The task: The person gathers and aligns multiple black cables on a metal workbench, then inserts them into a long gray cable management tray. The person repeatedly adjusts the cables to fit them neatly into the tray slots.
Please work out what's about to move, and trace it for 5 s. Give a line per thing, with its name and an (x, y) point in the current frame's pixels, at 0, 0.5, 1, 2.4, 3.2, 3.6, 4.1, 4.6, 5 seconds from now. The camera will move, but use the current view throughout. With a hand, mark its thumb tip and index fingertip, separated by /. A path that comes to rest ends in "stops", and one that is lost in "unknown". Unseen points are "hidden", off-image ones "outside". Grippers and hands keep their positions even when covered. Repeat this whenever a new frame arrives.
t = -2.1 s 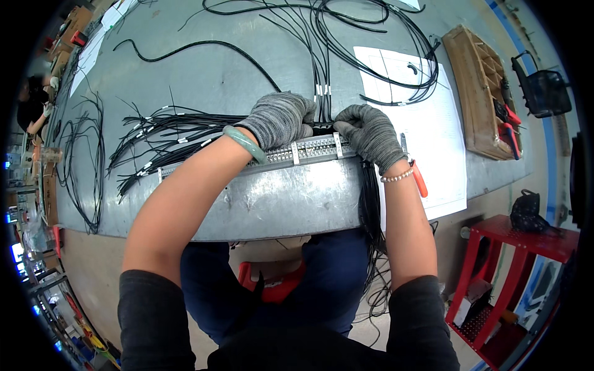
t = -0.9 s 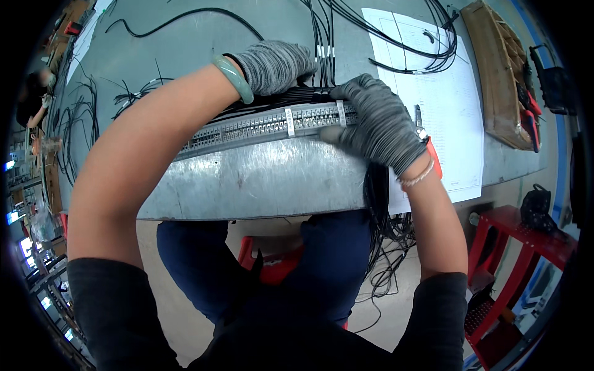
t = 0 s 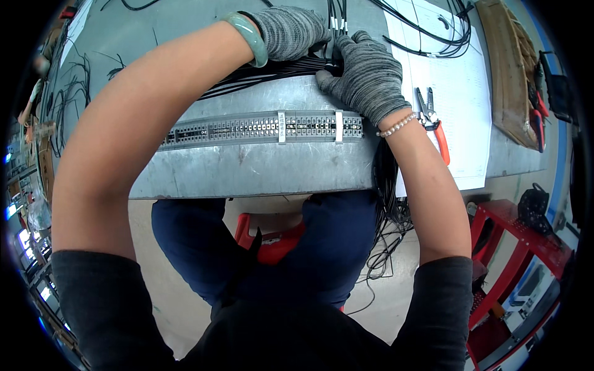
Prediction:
bundle of black labeled cables: (306, 67) (308, 67) (309, 68) (314, 59) (325, 57) (327, 58) (317, 64) (310, 65) (316, 68)
black spiral cable wrap: (148, 5) (165, 9) (183, 15) (231, 178) (195, 187) (159, 41) (163, 123) (160, 128) (171, 38)
left hand: (303, 51)/(318, 40) (315, 55)/(318, 48) (320, 51)/(301, 57) (306, 70)/(322, 54) (321, 72)/(319, 53) (307, 59)/(314, 45) (317, 41)/(340, 46) (315, 51)/(324, 48) (316, 61)/(309, 52)
right hand: (322, 75)/(345, 49) (326, 76)/(344, 51) (328, 74)/(342, 52) (324, 83)/(321, 73) (338, 71)/(346, 46) (337, 66)/(346, 47) (344, 70)/(343, 41) (342, 73)/(342, 52) (339, 74)/(333, 52)

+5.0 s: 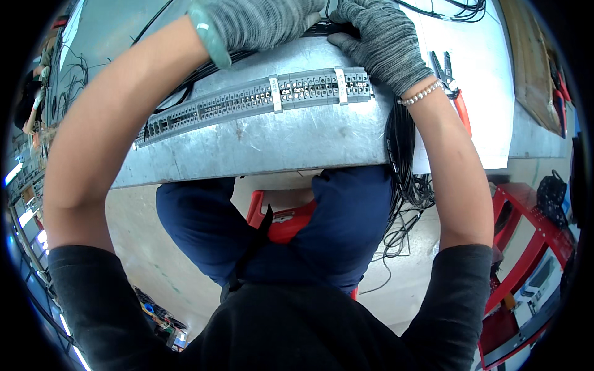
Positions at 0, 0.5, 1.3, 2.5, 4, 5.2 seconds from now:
long gray terminal block rail: (250, 99) (251, 100) (270, 60) (232, 69) (252, 87) (273, 99)
bundle of black labeled cables: (316, 31) (320, 29) (322, 32) (301, 28) (315, 32) (320, 30)
black spiral cable wrap: (153, 20) (143, 30) (141, 15) (158, 26) (145, 179) (146, 180)
left hand: (315, 23)/(307, 15) (310, 29)/(304, 15) (309, 33)/(306, 29) unknown
right hand: (342, 36)/(333, 12) (305, 117)/(297, 69) (330, 71)/(338, 30) (326, 71)/(333, 34) (342, 107)/(339, 71) (335, 36)/(337, 10)

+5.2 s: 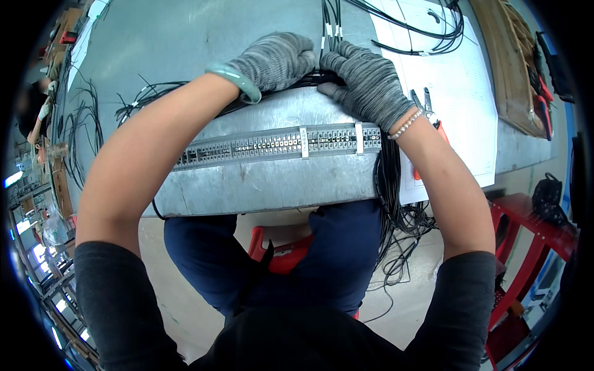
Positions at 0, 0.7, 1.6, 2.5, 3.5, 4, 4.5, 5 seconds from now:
bundle of black labeled cables: (311, 80) (293, 84) (304, 81) (307, 80) (294, 83) (292, 83) stops
black spiral cable wrap: (158, 213) (301, 122) (295, 189) (287, 184) (237, 187) (241, 181) (153, 28) (165, 33)
left hand: (314, 55)/(305, 58) (285, 153)/(280, 139) (289, 85)/(292, 72) (305, 91)/(297, 84) (292, 68)/(310, 66) (300, 69)/(282, 66) unknown
right hand: (324, 85)/(325, 60) (319, 90)/(309, 75) (323, 82)/(311, 72) (320, 83)/(310, 65) (319, 83)/(314, 63) (320, 83)/(316, 65) (321, 86)/(318, 72) (320, 91)/(318, 76)

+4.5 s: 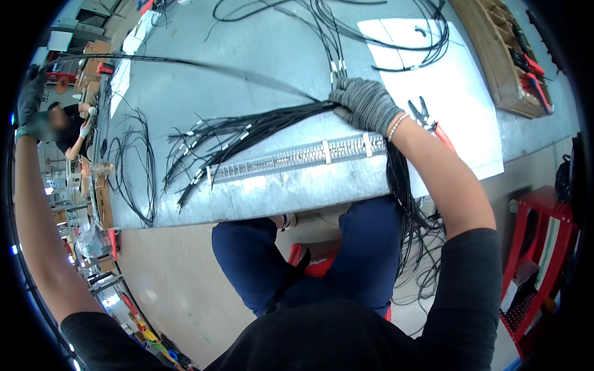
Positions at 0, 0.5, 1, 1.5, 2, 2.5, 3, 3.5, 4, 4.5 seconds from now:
long gray terminal block rail: (295, 158) (295, 158) (295, 158) (295, 158) (295, 158) (295, 158) (295, 158) (295, 158) (295, 158) (310, 156)
bundle of black labeled cables: (314, 109) (316, 110) (322, 110) (325, 106) (323, 106) (326, 105) (320, 104) (324, 102) (327, 103) (331, 103)
black spiral cable wrap: (200, 65) (218, 74) (205, 88) (179, 111) (185, 108) (186, 102) (184, 105) (182, 111) (178, 116) (178, 114)
left hand: (46, 70)/(48, 61) (298, 93)/(311, 81) (320, 101)/(321, 96) (322, 110)/(319, 96) (317, 111)/(311, 103) (312, 111)/(309, 102) (308, 111)/(305, 100) (315, 108)/(310, 98) (325, 107)/(318, 97) (323, 106)/(318, 97)
right hand: (340, 109)/(338, 98) (340, 113)/(338, 101) (342, 112)/(341, 103) (342, 111)/(336, 99) (336, 104)/(337, 96) (445, 127)/(447, 123) (448, 129)/(450, 128) (457, 125)/(460, 120) (336, 108)/(332, 94) (337, 168)/(336, 134)

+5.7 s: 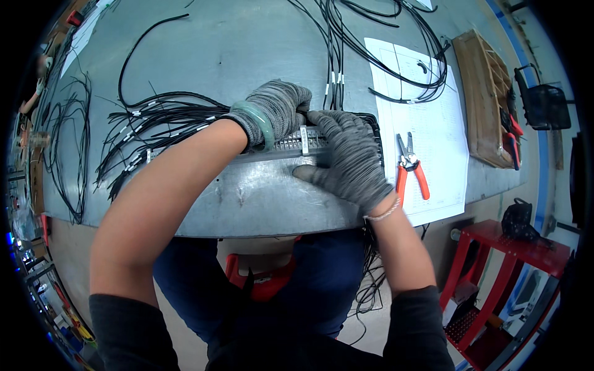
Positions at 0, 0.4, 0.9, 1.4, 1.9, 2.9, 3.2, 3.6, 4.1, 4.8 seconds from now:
long gray terminal block rail: (280, 145) (245, 149) stops
bundle of black labeled cables: (304, 118) (290, 117) (290, 117) (287, 116) (283, 116) (291, 115) (293, 115) (288, 116) (291, 116) (293, 117)
black spiral cable wrap: (120, 88) (267, 44) (240, 36) stops
left hand: (300, 116)/(297, 109) (243, 42)/(247, 36) (207, 99)/(210, 88) (197, 104)/(200, 98) (199, 100)/(204, 92) (229, 107)/(234, 97) (230, 103)/(232, 95) (241, 95)/(227, 101) (211, 110)/(212, 106) (307, 8)/(304, 2)
right hand: (304, 149)/(315, 112) (318, 117)/(315, 109) (322, 114)/(322, 108) (323, 115)/(320, 109) (323, 115)/(320, 109) (321, 115)/(322, 110) (320, 114)/(322, 110) (320, 114)/(321, 109) (318, 113)/(320, 109) (326, 108)/(325, 103)

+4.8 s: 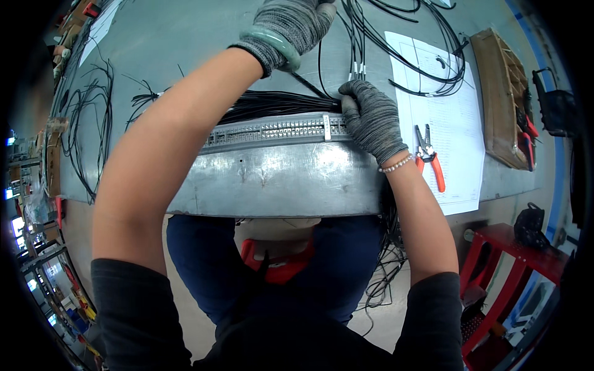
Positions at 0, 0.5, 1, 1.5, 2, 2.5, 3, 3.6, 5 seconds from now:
bundle of black labeled cables: (316, 104) (327, 106) (325, 105) (337, 109) (329, 108) (327, 106) (323, 105) (327, 107) (332, 111)
black spiral cable wrap: (304, 83) (304, 83) (304, 83) (304, 83) (304, 83) (304, 83) (265, 33) (251, 44) (253, 54)
single thin black wire: (319, 56) (351, 10) (307, 57) (325, 42) (323, 42) (327, 49) (327, 39) stops
left hand: (328, 3)/outside (363, 39)/(353, 34) (327, 80)/(318, 89) (342, 79)/(328, 84) (333, 85)/(320, 86) (330, 95)/(321, 86) (312, 94)/(318, 86) (324, 91)/(317, 90) (319, 122)/(305, 117)
right hand: (346, 97)/(346, 93) outside/(367, 3) (342, 115)/(345, 98) (343, 121)/(343, 103) (342, 121)/(341, 101) (342, 119)/(345, 106) (342, 122)/(346, 110) (342, 122)/(346, 111) (335, 110)/(339, 101)

